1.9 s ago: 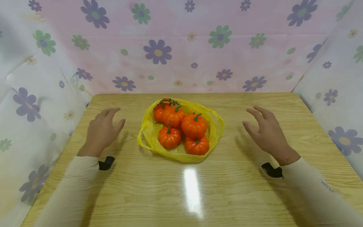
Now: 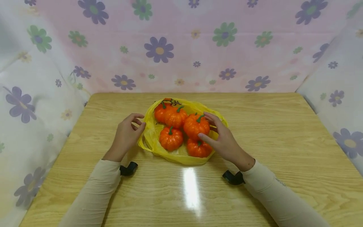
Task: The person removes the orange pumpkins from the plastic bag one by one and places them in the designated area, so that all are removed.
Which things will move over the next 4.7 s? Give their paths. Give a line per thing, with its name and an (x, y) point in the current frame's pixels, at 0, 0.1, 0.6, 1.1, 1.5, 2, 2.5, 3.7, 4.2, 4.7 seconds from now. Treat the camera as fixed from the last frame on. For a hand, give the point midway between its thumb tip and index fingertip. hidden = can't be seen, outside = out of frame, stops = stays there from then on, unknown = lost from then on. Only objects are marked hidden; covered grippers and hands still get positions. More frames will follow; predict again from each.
small orange pumpkin: (196, 127) (197, 127) (197, 127) (200, 127) (206, 127) (215, 120) (224, 114) (237, 113) (237, 117) (238, 118)
left hand: (148, 121) (147, 121) (147, 124) (146, 127) (146, 129) stops
right hand: (204, 124) (204, 124) (203, 127) (207, 128) (212, 127) (223, 122) (231, 116) (242, 112) (243, 116) (244, 117)

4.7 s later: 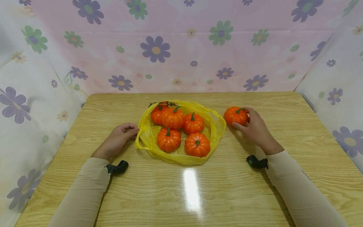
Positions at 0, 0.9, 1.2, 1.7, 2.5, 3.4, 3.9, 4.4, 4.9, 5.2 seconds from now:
right hand: (242, 116) (247, 107) (244, 108) (229, 117) (207, 136) (200, 148) stops

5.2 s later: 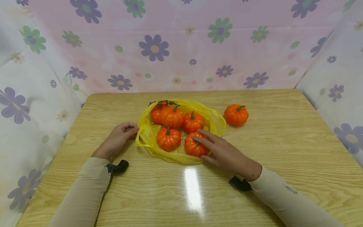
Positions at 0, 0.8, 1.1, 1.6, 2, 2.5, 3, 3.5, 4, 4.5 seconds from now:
small orange pumpkin: (197, 144) (200, 144) (203, 145) (205, 143) (211, 137) (224, 124) (235, 112) (244, 106) (253, 103) (258, 102)
right hand: (200, 149) (205, 150) (207, 150) (210, 149) (217, 142) (229, 129) (238, 115) (247, 108) (258, 103) (263, 102)

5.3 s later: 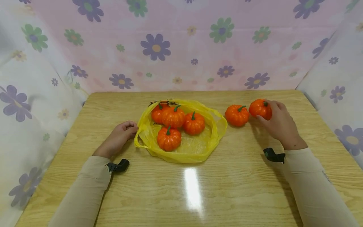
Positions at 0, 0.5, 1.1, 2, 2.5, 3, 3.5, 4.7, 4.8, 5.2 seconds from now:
right hand: (265, 109) (264, 112) (262, 114) (241, 109) (220, 111) (197, 113) (183, 114) (176, 120) stops

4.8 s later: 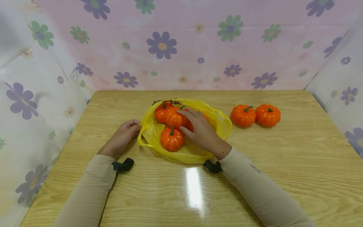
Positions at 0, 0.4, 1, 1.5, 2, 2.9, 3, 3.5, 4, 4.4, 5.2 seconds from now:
small orange pumpkin: (177, 118) (177, 118) (178, 118) (181, 120) (192, 122) (214, 121) (217, 121) (232, 112) (248, 106) (264, 101) (290, 100)
right hand: (181, 120) (182, 120) (183, 122) (187, 126) (199, 128) (222, 128) (225, 127) (240, 119) (255, 111) (270, 104) (296, 102)

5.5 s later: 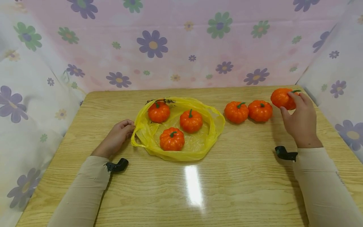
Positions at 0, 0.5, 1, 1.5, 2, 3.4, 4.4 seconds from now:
small orange pumpkin: (284, 99) (283, 105) (281, 108) stops
right hand: (291, 99) (290, 104) (288, 107) (286, 110) (279, 105) (217, 115) (184, 132)

